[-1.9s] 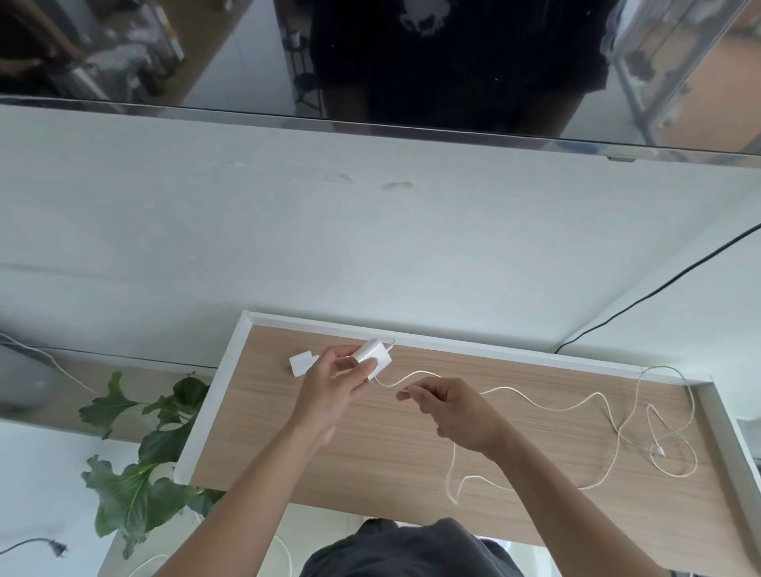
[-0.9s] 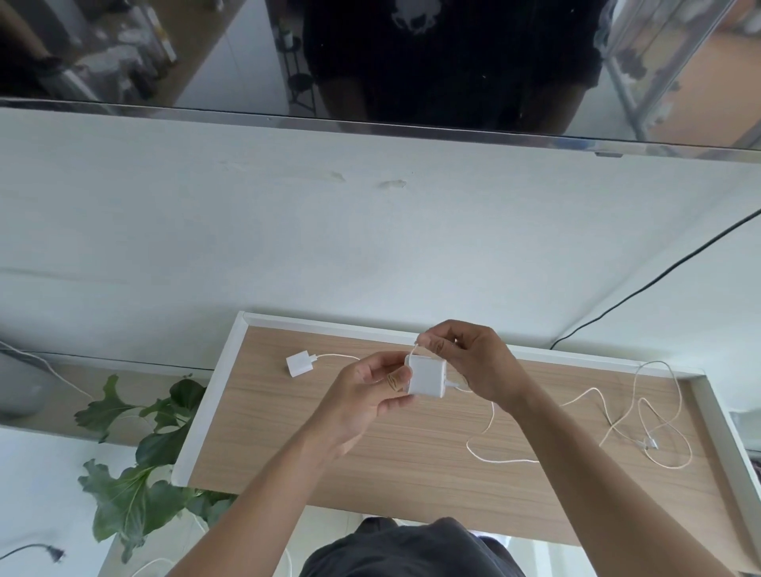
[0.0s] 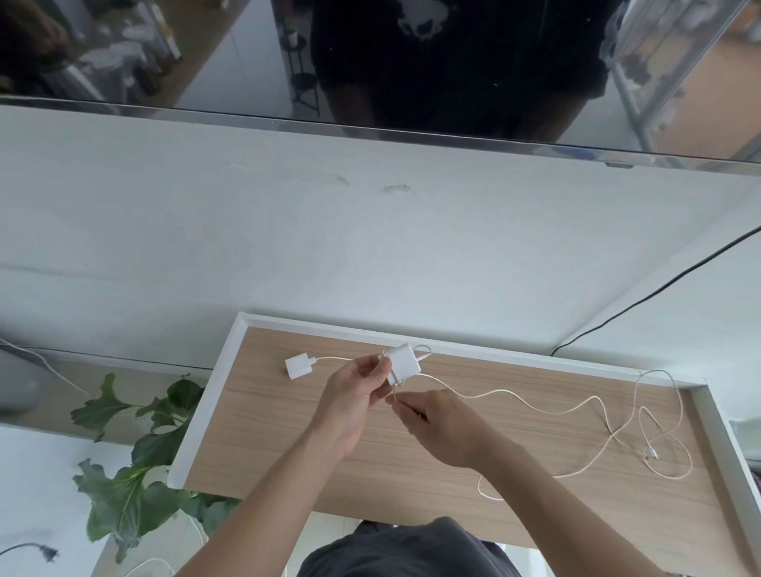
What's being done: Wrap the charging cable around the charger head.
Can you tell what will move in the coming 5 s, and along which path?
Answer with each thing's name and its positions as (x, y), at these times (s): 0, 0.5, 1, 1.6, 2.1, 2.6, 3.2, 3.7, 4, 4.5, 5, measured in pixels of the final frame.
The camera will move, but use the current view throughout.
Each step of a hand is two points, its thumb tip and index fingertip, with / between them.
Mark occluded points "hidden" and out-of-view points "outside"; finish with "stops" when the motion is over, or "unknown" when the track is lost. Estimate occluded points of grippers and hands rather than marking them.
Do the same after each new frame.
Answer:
white charger with cable: (402, 363) (405, 388) (412, 373) (403, 373) (420, 397) (400, 355) (424, 408) (410, 372) (398, 361) (398, 388) (409, 382)
left hand: (388, 362)/(391, 363) (394, 386)/(393, 372) (391, 370)/(401, 364) (398, 367)/(388, 358) (405, 389)/(406, 377) (390, 354)/(379, 350) (410, 405)/(408, 388) (391, 370)/(399, 364) (383, 360)/(384, 358) (393, 390)/(387, 375) (390, 377)/(398, 365)
right hand: (400, 399)/(423, 423) (418, 347)/(431, 367) (428, 372)/(435, 393) (415, 388)/(414, 407) (431, 350)/(431, 356) (410, 392)/(409, 411) (425, 375)/(440, 382) (425, 364)/(438, 387) (406, 393)/(396, 395) (414, 374)/(417, 381) (422, 353)/(432, 382)

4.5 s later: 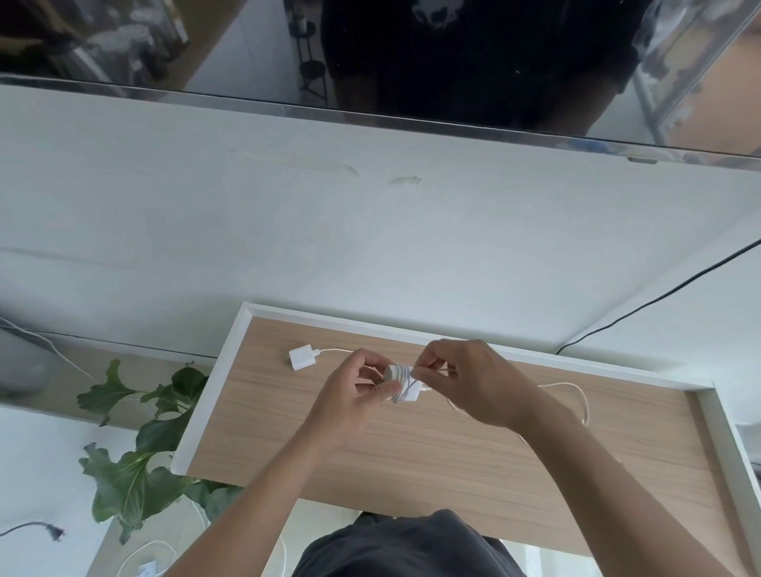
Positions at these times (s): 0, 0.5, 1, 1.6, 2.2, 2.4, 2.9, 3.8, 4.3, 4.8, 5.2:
white charger with cable: (403, 383) (414, 377) (401, 356) (436, 398) (424, 367) (409, 346) (409, 377) (393, 351) (419, 376) (394, 344) (421, 383)
left hand: (398, 384)/(392, 369) (395, 371)/(403, 359) (392, 358)/(384, 342) (418, 385)/(420, 367) (400, 364)/(416, 352) (389, 347)/(393, 344) (404, 376)/(391, 365) (386, 354)/(374, 340) (400, 366)/(402, 350) (380, 346)/(372, 334) (402, 380)/(402, 360)
right hand: (420, 369)/(423, 376) (429, 349)/(438, 378) (416, 386)/(413, 410) (434, 365)/(457, 377) (446, 355)/(448, 375) (431, 362)/(427, 394) (433, 370)/(438, 384) (426, 376)/(421, 399) (428, 338)/(447, 367) (410, 381)/(412, 412) (434, 343)/(442, 363)

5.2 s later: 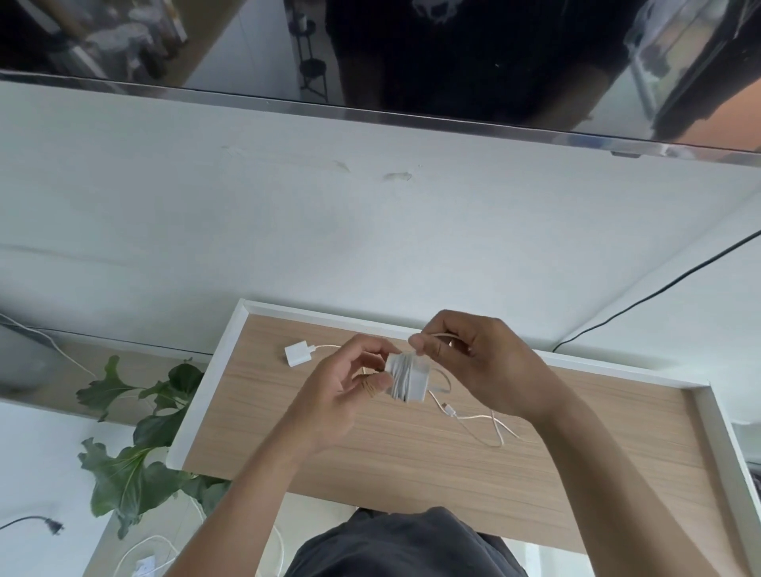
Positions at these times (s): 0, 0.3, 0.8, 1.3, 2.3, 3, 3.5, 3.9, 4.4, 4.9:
white charger with cable: (409, 377) (405, 366) (388, 351) (418, 381) (383, 352) (416, 390) (410, 369) (406, 362) (410, 369) (392, 348)
left hand: (390, 375)/(392, 355) (383, 358)/(390, 344) (374, 354)/(368, 336) (399, 373)/(402, 359) (369, 350)/(362, 340) (396, 376)/(409, 343) (391, 363)/(413, 343) (386, 355)/(405, 338) (389, 358)/(403, 331) (372, 343)/(385, 327)
right hand: (420, 337)/(429, 357) (424, 334)/(445, 368) (413, 374)/(413, 402) (429, 336)/(437, 360) (423, 354)/(413, 367) (422, 347)/(435, 360) (439, 343)/(430, 347) (452, 335)/(433, 326) (448, 331)/(442, 326) (459, 332)/(448, 313)

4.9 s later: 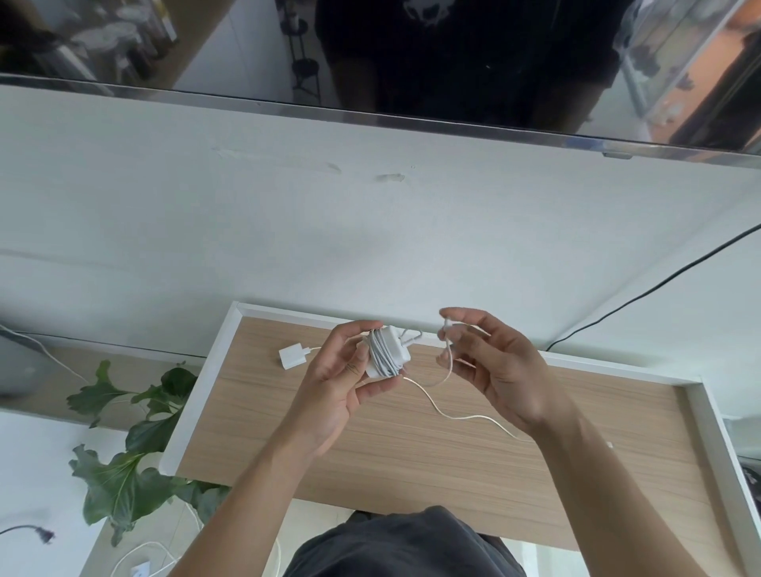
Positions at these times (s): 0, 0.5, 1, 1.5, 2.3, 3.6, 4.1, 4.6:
white charger with cable: (386, 351) (394, 362) (393, 365) (398, 384) (362, 341) (379, 368) (381, 365) (388, 383)
left hand: (366, 346)/(379, 330) (375, 353)/(388, 338) (382, 359)/(393, 344) (389, 375)/(403, 362) (345, 342)/(352, 321) (365, 364)/(376, 347) (371, 360)/(383, 342) (377, 373)/(395, 361)
right hand: (453, 335)/(442, 315) (433, 350)/(427, 331) (429, 331)/(430, 335) (404, 329)/(407, 330) (422, 341)/(412, 354) (407, 356)/(398, 339) (415, 341)/(405, 341) (411, 337)/(406, 337)

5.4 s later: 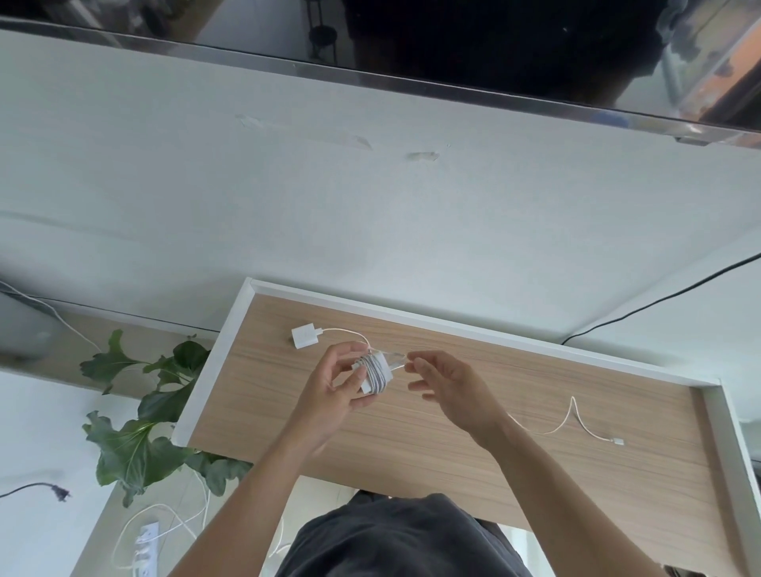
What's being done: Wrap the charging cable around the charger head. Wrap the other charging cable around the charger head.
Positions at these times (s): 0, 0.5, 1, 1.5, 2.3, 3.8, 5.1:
white charger with cable: (373, 372) (355, 400) (350, 411) (352, 416) stops
white charger with cable: (304, 335) (304, 335) (304, 335) (304, 335) (316, 342) (677, 436) outside
left hand: (367, 369)/(369, 349) (347, 397)/(347, 385) (344, 420)/(349, 397) (332, 419)/(332, 403) (303, 361)/(315, 334) (655, 445)/(634, 422) (706, 463)/(701, 429)
right hand: (420, 360)/(409, 356) (381, 395)/(369, 394) (366, 416)/(353, 413) (374, 414)/(367, 413) (394, 399)/(401, 377) (679, 433)/(666, 442) outside

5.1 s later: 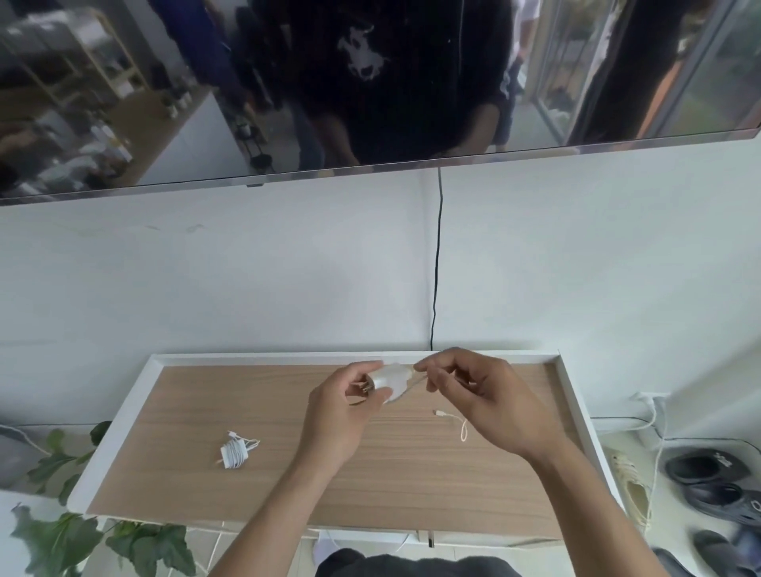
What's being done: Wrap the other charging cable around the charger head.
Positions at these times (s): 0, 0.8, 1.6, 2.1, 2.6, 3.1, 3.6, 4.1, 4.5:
white charger with cable: (390, 382) (429, 402) (401, 369) (409, 371) (434, 410) (441, 406) (427, 389) (405, 377) (414, 400)
left hand: (389, 390)/(380, 365) (408, 395)/(416, 381) (381, 368)/(379, 365) (397, 370)/(392, 363) (410, 395)/(422, 381) (415, 394)/(427, 384) (401, 387)/(411, 380) (385, 369)/(388, 359) (386, 389)/(405, 377)
right hand: (437, 369)/(424, 371) (445, 336)/(436, 333) (403, 404)/(405, 428) (406, 387)/(414, 408) (441, 346)/(438, 355) (430, 359)/(433, 374) (447, 394)/(452, 406) (418, 401)/(414, 421) (435, 358)/(425, 360)

